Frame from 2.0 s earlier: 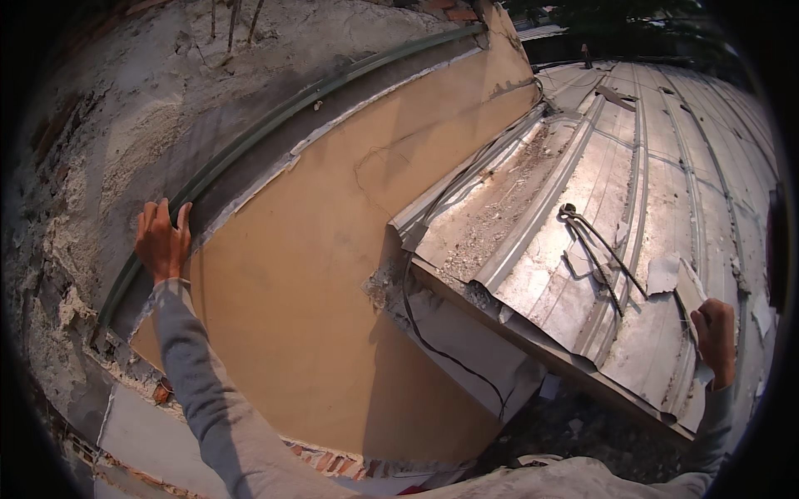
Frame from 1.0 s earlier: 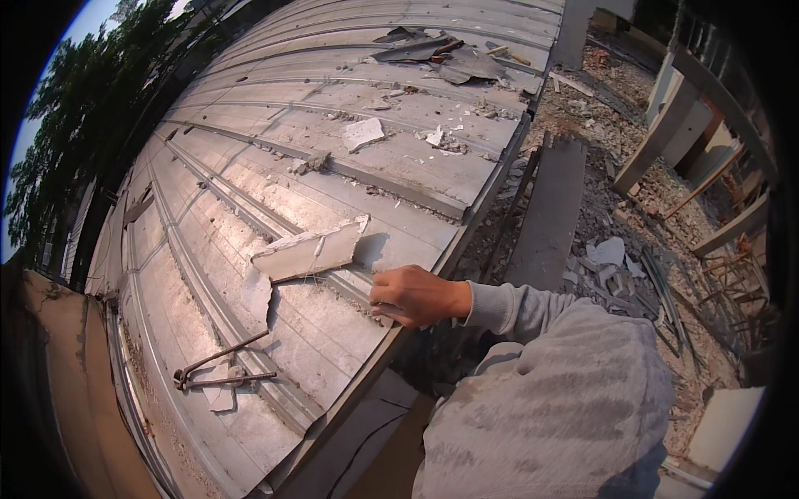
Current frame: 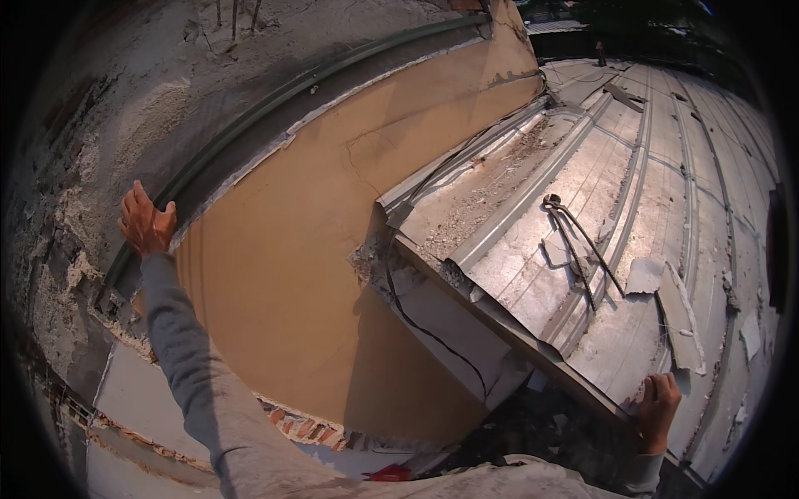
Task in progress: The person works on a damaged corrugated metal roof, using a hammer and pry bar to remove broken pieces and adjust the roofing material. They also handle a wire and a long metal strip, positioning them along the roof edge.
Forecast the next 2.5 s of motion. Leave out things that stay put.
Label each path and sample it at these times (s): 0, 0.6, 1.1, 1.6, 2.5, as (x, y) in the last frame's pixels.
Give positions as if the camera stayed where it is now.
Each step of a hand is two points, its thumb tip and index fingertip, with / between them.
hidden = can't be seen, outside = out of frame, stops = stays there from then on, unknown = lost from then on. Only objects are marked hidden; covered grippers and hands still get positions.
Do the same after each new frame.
left hand: (162, 199)/(143, 183) (159, 216)/(148, 204) (220, 253)/(204, 230) (354, 289)/(364, 267) (626, 427)/(668, 419)
right hand: (652, 384)/(652, 382) (654, 389)/(653, 390) (638, 356)/(637, 357) (647, 441)/(652, 439) outside

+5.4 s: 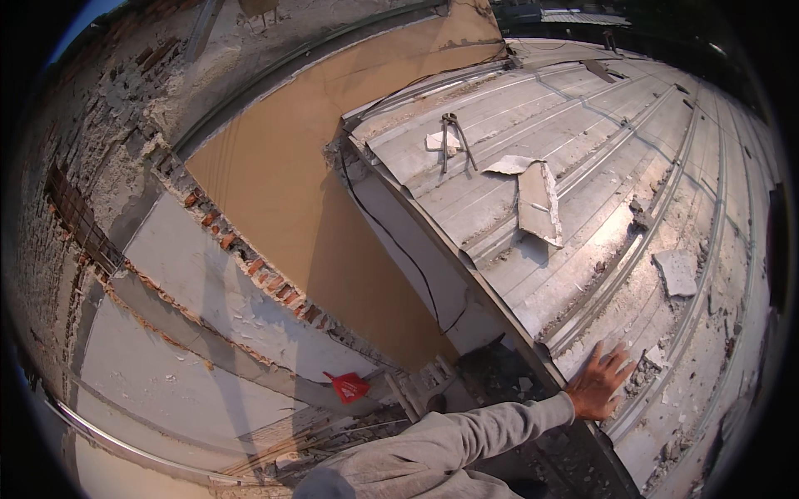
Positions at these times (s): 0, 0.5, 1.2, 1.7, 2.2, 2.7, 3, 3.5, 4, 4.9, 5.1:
wooden-handled hammer: hidden (586, 144) (376, 174) (350, 125) (272, 81) (214, 76) (222, 84) (218, 78) (207, 72) stops
long green metal strip: (287, 65) (287, 65) (287, 65) (287, 65) (287, 65) (287, 65) (287, 65) (287, 65) (287, 65) (287, 65) (267, 78)
left hand: (615, 400)/(631, 364) (345, 271)/(338, 257) (189, 169)/(174, 149) (200, 161)/(183, 136) (177, 158)/(164, 150) (179, 150)/(177, 141) (176, 149)/(176, 142) (176, 147)/(176, 128) (174, 151)/(172, 125) (181, 153)/(177, 131) (183, 146)/(180, 134)

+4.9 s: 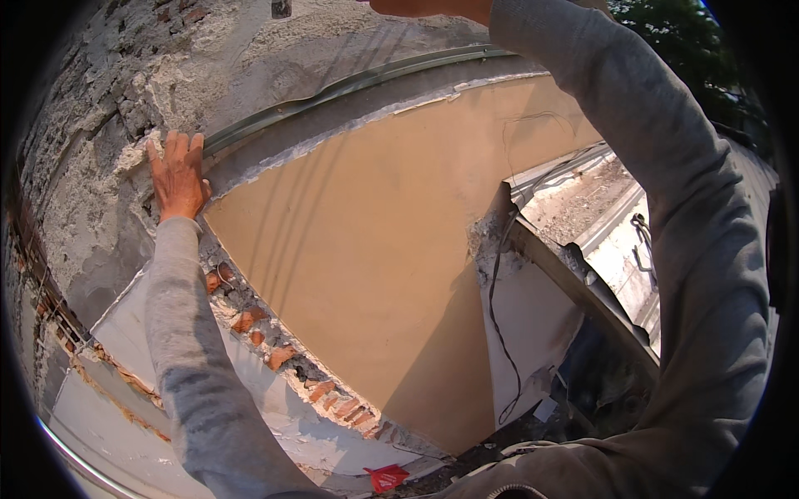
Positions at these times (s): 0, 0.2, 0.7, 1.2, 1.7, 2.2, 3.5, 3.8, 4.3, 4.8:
wooden-handled hammer: (283, 7) (296, 9) (326, 13) outside outside hidden (475, 29) hidden hidden hidden
long green metal strip: (350, 85) (354, 83) (355, 83) (358, 83) (363, 84) (356, 88) (423, 96) (438, 108) (469, 138) (498, 146)
left hand: (197, 182)/(195, 134) (202, 168)/(199, 141) (211, 180)/(205, 123) (240, 185)/(226, 115) (235, 179)/(223, 116) (241, 178)/(226, 131) (288, 201)/(279, 191) (325, 240)/(314, 233) (432, 289)/(419, 288) (506, 300)/(498, 301)
right hand: outside outside (371, 19)/(338, 1) outside outside outside (498, 14)/(477, 1) outside outside outside

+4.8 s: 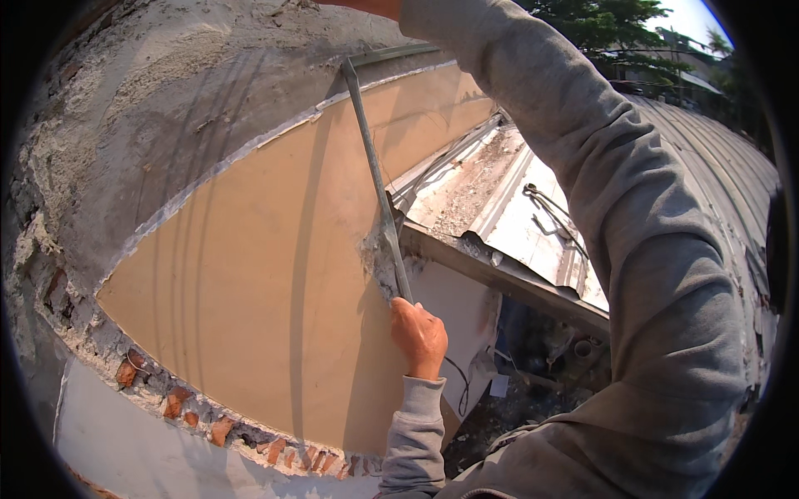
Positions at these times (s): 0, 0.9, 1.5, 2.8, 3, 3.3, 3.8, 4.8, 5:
wooden-handled hammer: hidden (279, 19) (218, 28) (359, 71) (297, 55) (301, 6) (294, 10) (419, 28) (557, 94)
long green metal strip: (371, 156) (355, 154) (344, 151) (349, 143) (338, 145) (334, 137) (349, 141) (347, 137) (332, 121)
left hand: (418, 306)/(410, 310) (358, 319)/(350, 318) (323, 318)/(311, 294) (315, 303)/(309, 296) (283, 292)/(274, 272) (274, 282)/(261, 269) (324, 283)/(310, 282) (261, 283)/(253, 269) (202, 241)/(203, 219)
right hand: outside (344, 17)/(332, 8) (295, 31)/(305, 21) (392, 62)/(386, 50) (352, 44)/(352, 31) (328, 17)/(335, 7) (340, 33)/(349, 16) (466, 54)/(478, 48) (579, 131)/(590, 136)

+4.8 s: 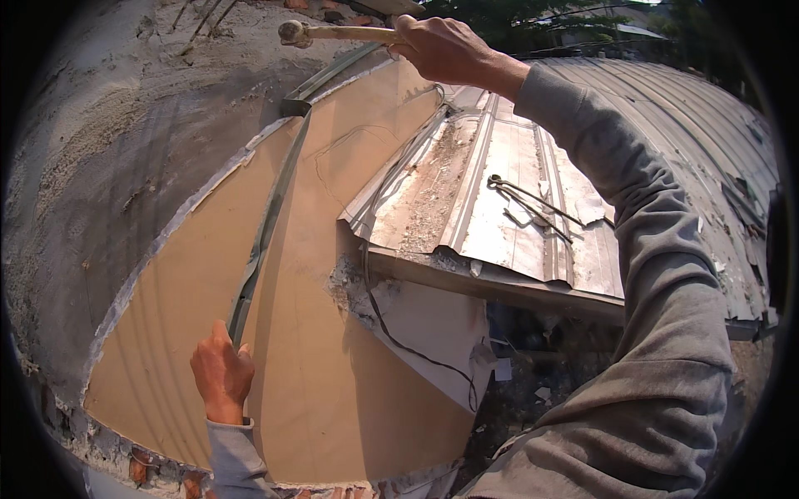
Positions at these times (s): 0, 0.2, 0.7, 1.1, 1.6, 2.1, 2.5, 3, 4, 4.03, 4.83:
wooden-handled hammer: (343, 32) (510, 76) (616, 203) (616, 217) (626, 224) stops
long green metal strip: (287, 172) (267, 158) (289, 89) (372, 44) (363, 59) (337, 53) (422, 68) (591, 91) hidden hidden hidden
left hand: (236, 351)/(223, 339) (164, 323)/(157, 300) (97, 107)/(116, 85) outside (275, 34)/(275, 42) (560, 220)/(569, 181) (607, 266)/(613, 252) (277, 360)/(270, 363) (538, 223)/(528, 186) (546, 220)/(537, 184) (535, 239)/(528, 200)
right hand: (401, 51)/(414, 41) (542, 113)/(554, 116) (632, 222)/(639, 220) (631, 235)/(635, 229) (447, 184)/(453, 95) (312, 43)/(333, 55) (464, 42)/(468, 61) (671, 121)/(669, 124) unknown

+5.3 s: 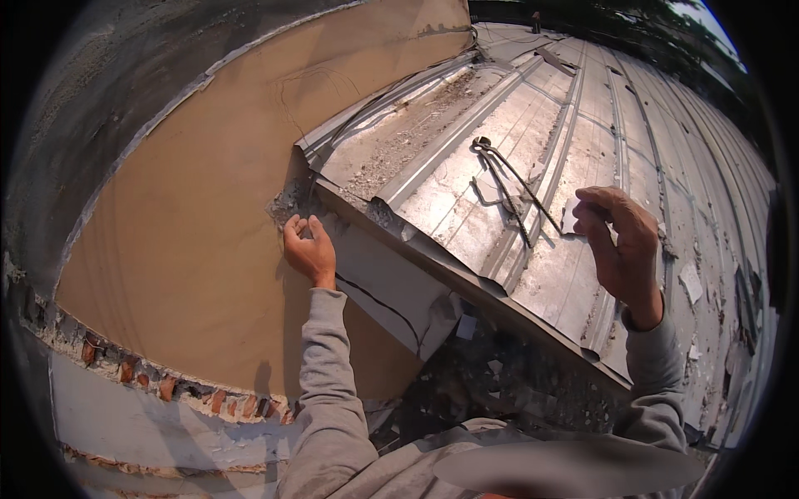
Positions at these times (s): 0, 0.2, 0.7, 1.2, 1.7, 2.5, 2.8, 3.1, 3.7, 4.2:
thin tie wire: (282, 94) (282, 94) (292, 109) (293, 76) (282, 69) (297, 54) (305, 59) (297, 60) (288, 64) (288, 60)
black electrical cable: (312, 200) (313, 196) (307, 184) (296, 158) (298, 142) (297, 138) (297, 143) (298, 142) stops
left hand: (316, 217)/(300, 216) (315, 210)/(295, 202) (312, 186)/(312, 190) (298, 169)/(299, 173) (301, 163)/(301, 173) (300, 163)/(303, 172) (302, 161)/(306, 168) (305, 165)/(304, 159) stops
right hand: (586, 215)/(581, 197) (322, 168)/(302, 158) (299, 85)/(296, 83) (291, 23)/(291, 22) (237, 6)/(234, 2) outside (284, 6)/(290, 4) (264, 9)/(269, 2) (272, 13)/(270, 8) outside

